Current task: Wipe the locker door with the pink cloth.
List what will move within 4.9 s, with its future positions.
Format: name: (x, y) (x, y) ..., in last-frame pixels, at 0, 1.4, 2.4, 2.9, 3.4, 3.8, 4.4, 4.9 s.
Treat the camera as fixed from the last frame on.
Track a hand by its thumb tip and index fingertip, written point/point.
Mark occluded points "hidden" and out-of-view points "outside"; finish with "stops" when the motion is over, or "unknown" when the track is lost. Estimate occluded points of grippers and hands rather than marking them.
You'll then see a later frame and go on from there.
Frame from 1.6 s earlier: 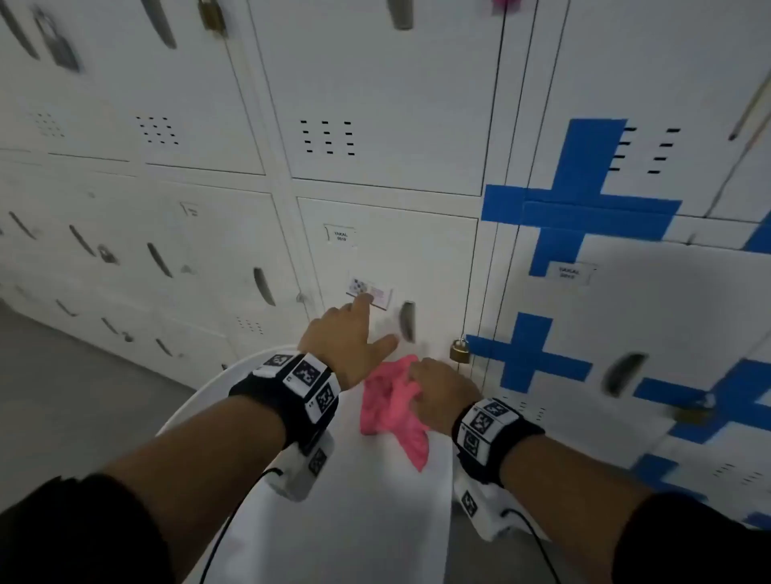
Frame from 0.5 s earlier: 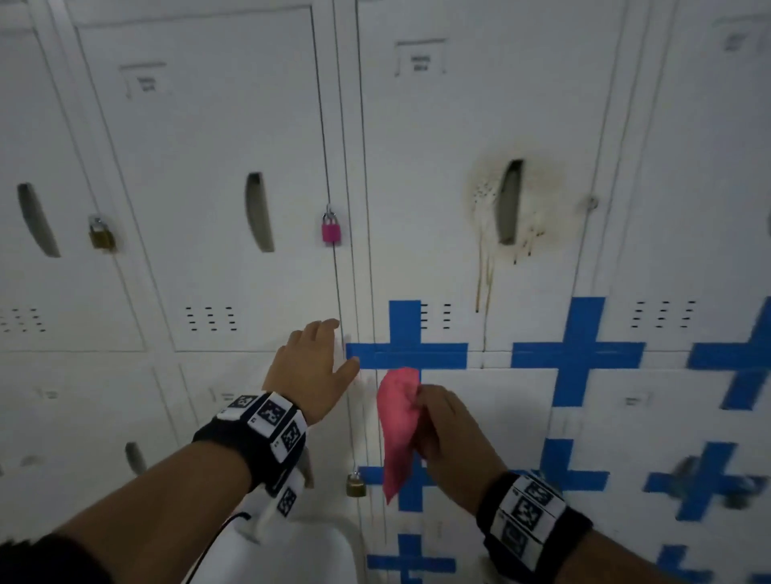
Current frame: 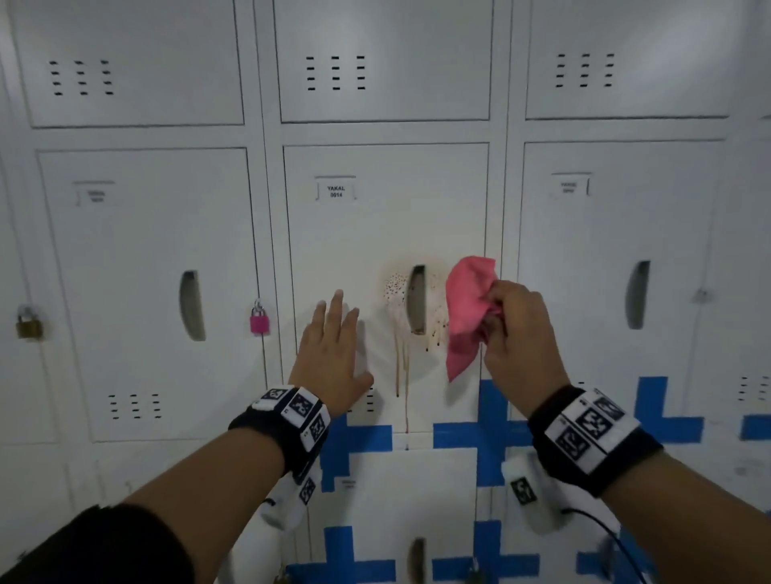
pink cloth: (467, 307) (436, 309) (413, 309) (438, 248) (437, 296) (423, 334) (409, 288) (413, 297)
left hand: (370, 371)/(352, 306) (342, 360)/(337, 290) (336, 346)/(338, 287) (336, 353)/(337, 289) (342, 360)/(337, 290) (343, 359)/(337, 290) (332, 353)/(337, 288) (335, 349)/(337, 288)
right hand: (499, 321)/(485, 310) (439, 332)/(434, 310) (403, 336)/(393, 323) (436, 274)/(423, 252) (429, 346)/(431, 305) (424, 365)/(425, 341) (411, 302)/(416, 289) (407, 311)/(418, 311)

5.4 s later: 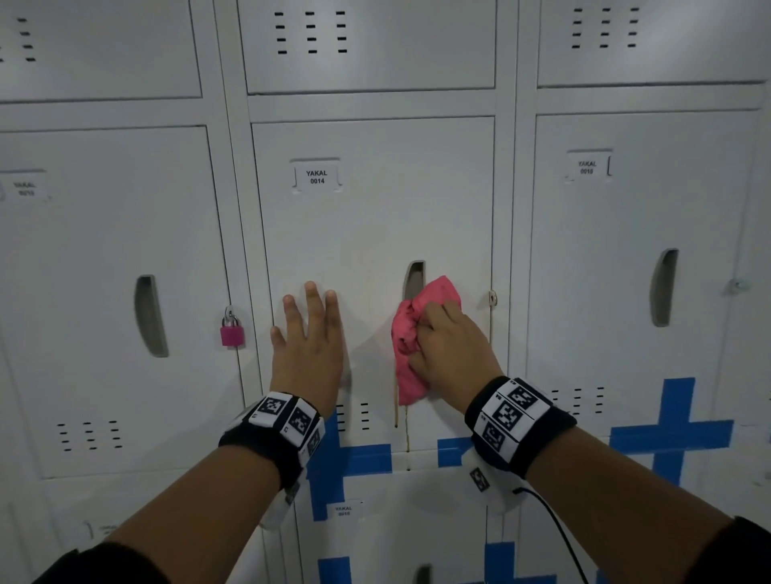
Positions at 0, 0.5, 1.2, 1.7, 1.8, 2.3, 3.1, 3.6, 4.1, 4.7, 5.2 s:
pink cloth: (419, 329) (399, 258) (424, 356) (447, 279) (446, 302) (426, 313) (400, 347) (446, 275) (423, 388) (408, 288) (414, 384)
left hand: (330, 377)/(320, 294) (310, 349)/(318, 276) stops
right hand: (414, 353)/(425, 351) (396, 282)/(392, 247) (422, 389)/(413, 391) (440, 302)/(428, 262) (430, 323)/(421, 286) (414, 362)/(414, 308) (402, 349)/(407, 323) (440, 303)/(435, 265) (415, 422)/(405, 377) (400, 317)/(383, 285) (408, 423)/(388, 396)

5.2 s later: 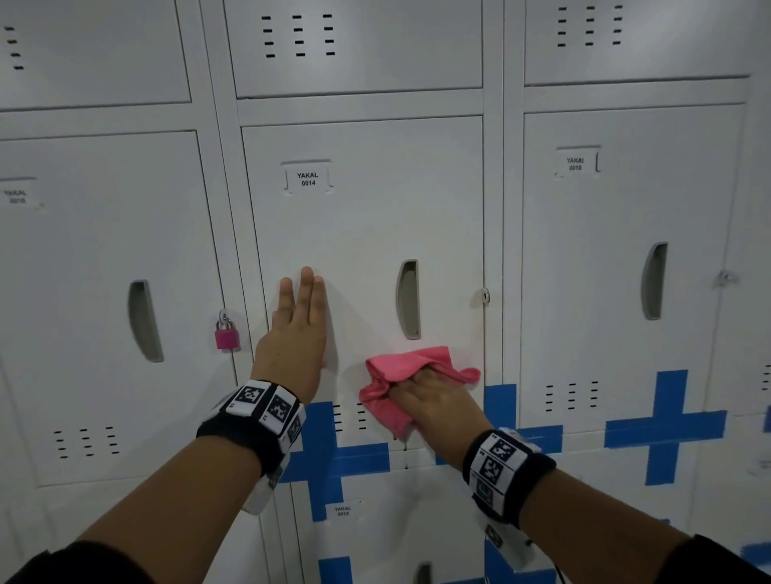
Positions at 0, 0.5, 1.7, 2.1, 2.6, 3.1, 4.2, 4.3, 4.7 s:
pink cloth: (410, 383) (429, 461) (428, 324) (443, 300) (394, 289) (387, 338) (383, 295) (377, 327) (428, 304)
left hand: (306, 353)/(312, 280) (310, 353)/(313, 280) (308, 350)/(312, 279) (307, 353)/(311, 278) (297, 349)/(313, 278) (291, 346)/(313, 280) (300, 351)/(312, 277) (306, 353)/(312, 278) (316, 353)/(312, 276)
right hand: (404, 422)/(384, 395) (430, 498)/(430, 494) (426, 333)/(421, 312) (445, 321)/(432, 285) (405, 309)/(392, 276) (400, 338)/(402, 315) (374, 327)/(358, 286) (376, 364)/(355, 332) (448, 328)/(431, 294)

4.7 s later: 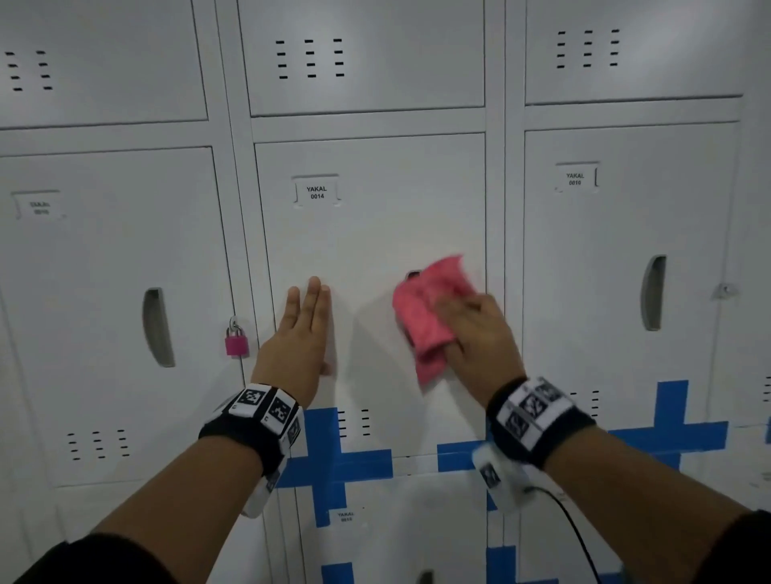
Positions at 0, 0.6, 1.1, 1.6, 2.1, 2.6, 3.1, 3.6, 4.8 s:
pink cloth: (431, 313) (430, 370) (414, 317) (411, 346) (434, 273) (429, 406) (432, 294) (422, 390) (439, 378)
left hand: (322, 360)/(319, 286) (329, 364)/(320, 287) (327, 367)/(319, 287) (330, 366)/(319, 286) (329, 365)/(321, 286) (329, 364)/(320, 287) (330, 367)/(319, 286) (328, 367)/(319, 286) (305, 350)/(325, 287)
right hand: (451, 337)/(435, 304) (423, 414)/(424, 377) (415, 328)/(419, 316) (417, 362)/(421, 356) (442, 296)/(427, 264) (423, 430)/(413, 390) (437, 314)/(424, 286) (420, 402)/(410, 375) (433, 401)/(420, 385)

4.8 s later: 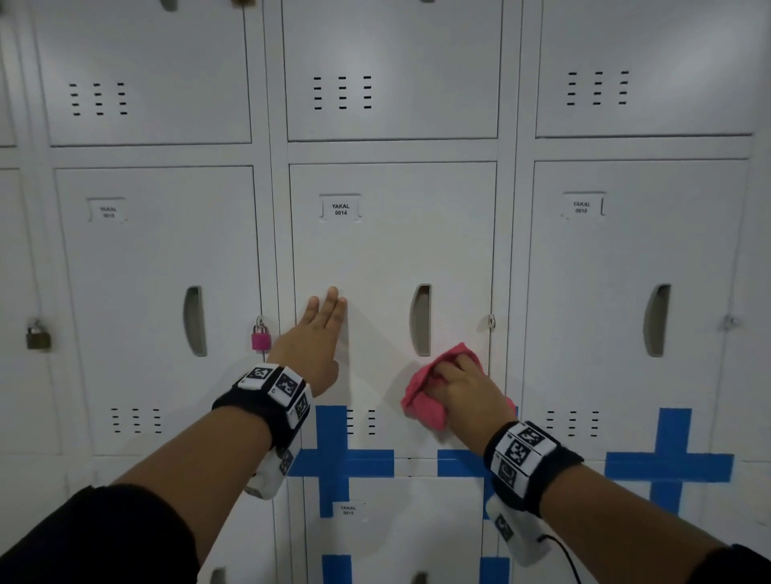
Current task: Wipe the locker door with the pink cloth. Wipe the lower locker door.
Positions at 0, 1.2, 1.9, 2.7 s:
pink cloth: (441, 385) (432, 328) (414, 382) outside
left hand: (320, 349)/(342, 294) (338, 374)/(340, 319) (328, 412)/(326, 399) outside/(135, 583)
right hand: (434, 406)/(423, 391) (434, 324)/(425, 305) (417, 380)/(408, 369) outside

